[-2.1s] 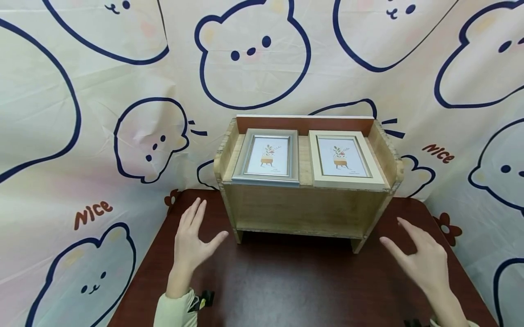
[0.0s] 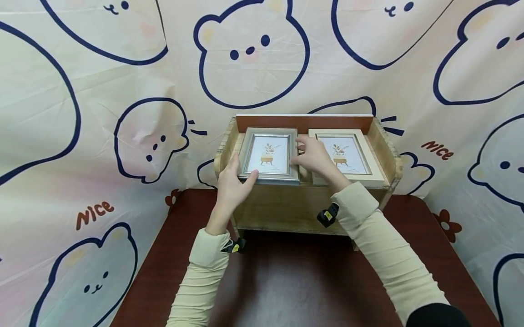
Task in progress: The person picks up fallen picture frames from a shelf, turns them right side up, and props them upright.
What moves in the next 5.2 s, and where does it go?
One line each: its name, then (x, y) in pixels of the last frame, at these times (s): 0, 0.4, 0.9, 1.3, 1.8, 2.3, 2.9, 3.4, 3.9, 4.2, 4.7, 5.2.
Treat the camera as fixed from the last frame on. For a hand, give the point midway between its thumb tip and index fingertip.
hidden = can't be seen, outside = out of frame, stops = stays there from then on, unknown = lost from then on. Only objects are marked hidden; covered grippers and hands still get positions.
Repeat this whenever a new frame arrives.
silver picture frame: (269, 154) (268, 155) (269, 152) (271, 147) (271, 144) (271, 139) (270, 134) (271, 129) stops
right hand: (287, 149) (289, 151) (289, 152) (293, 148) (294, 145) (293, 140) (293, 135) (297, 120) (299, 94) (297, 93) (296, 91) (295, 89)

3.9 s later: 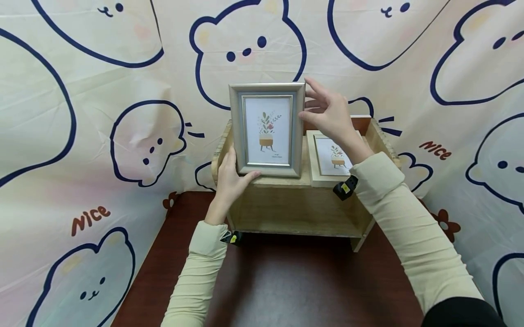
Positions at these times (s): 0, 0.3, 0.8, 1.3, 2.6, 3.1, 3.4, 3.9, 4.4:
left hand: (242, 156) (242, 156) (238, 158) (239, 164) (244, 168) (246, 169) (249, 170) (252, 171) (245, 161)
right hand: (296, 96) (294, 94) (293, 93) (292, 90) (266, 99) (261, 101) (253, 105) (253, 107) (260, 109)

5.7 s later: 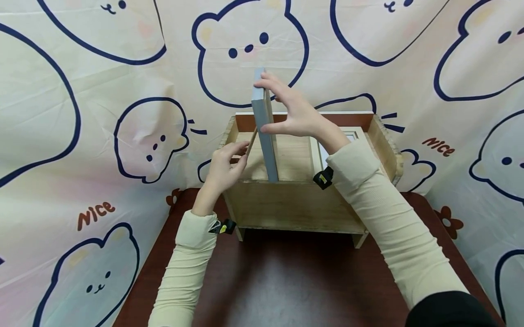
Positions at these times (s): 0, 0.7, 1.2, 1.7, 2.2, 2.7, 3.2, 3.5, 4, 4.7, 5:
left hand: (243, 149) (240, 152) (238, 150) (237, 149) (247, 148) (258, 145) (259, 145) (256, 146) (262, 149) stops
right hand: (252, 107) (241, 111) (240, 112) (244, 116) (244, 115) (245, 115) (243, 111) unknown

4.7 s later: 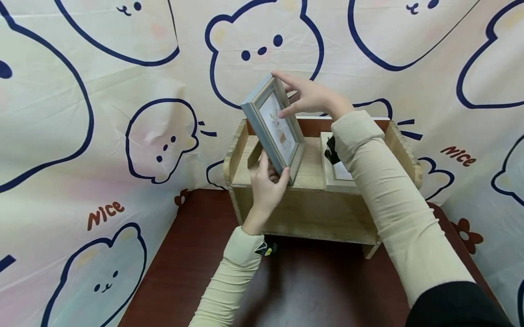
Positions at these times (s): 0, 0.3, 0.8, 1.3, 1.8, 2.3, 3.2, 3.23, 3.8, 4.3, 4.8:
left hand: (274, 157) (274, 157) (266, 155) (254, 153) (246, 147) (245, 147) (289, 162) (292, 163) (329, 180) (329, 176) (331, 175)
right hand: (269, 93) (272, 93) (287, 93) (299, 94) (305, 98) (305, 100) (368, 139) (370, 140) (374, 151) (372, 146) (376, 147)

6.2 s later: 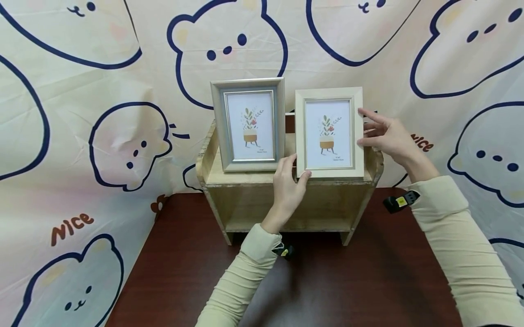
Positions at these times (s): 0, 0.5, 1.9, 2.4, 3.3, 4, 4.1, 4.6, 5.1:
cream picture frame: (328, 134) (332, 129) (337, 126) (335, 125) (332, 124) stops
left hand: (299, 162) (298, 160) (297, 165) (300, 167) (300, 167) (307, 168) (308, 167) (313, 159) (300, 151)
right hand: (352, 124) (357, 119) (362, 96) (354, 89) (326, 97) (325, 102) stops

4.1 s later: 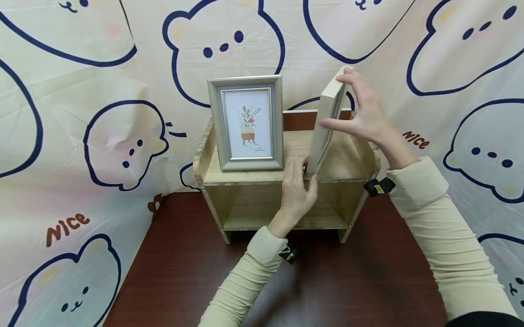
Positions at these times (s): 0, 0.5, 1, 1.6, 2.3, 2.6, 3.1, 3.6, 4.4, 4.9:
left hand: (306, 165) (311, 157) (297, 149) (292, 153) (291, 153) (299, 150) (311, 144) (311, 143) (312, 143) (318, 143)
right hand: (324, 100) (329, 101) (326, 101) (309, 100) (309, 102) (307, 103) (308, 103) (309, 101) (309, 100) (312, 95)

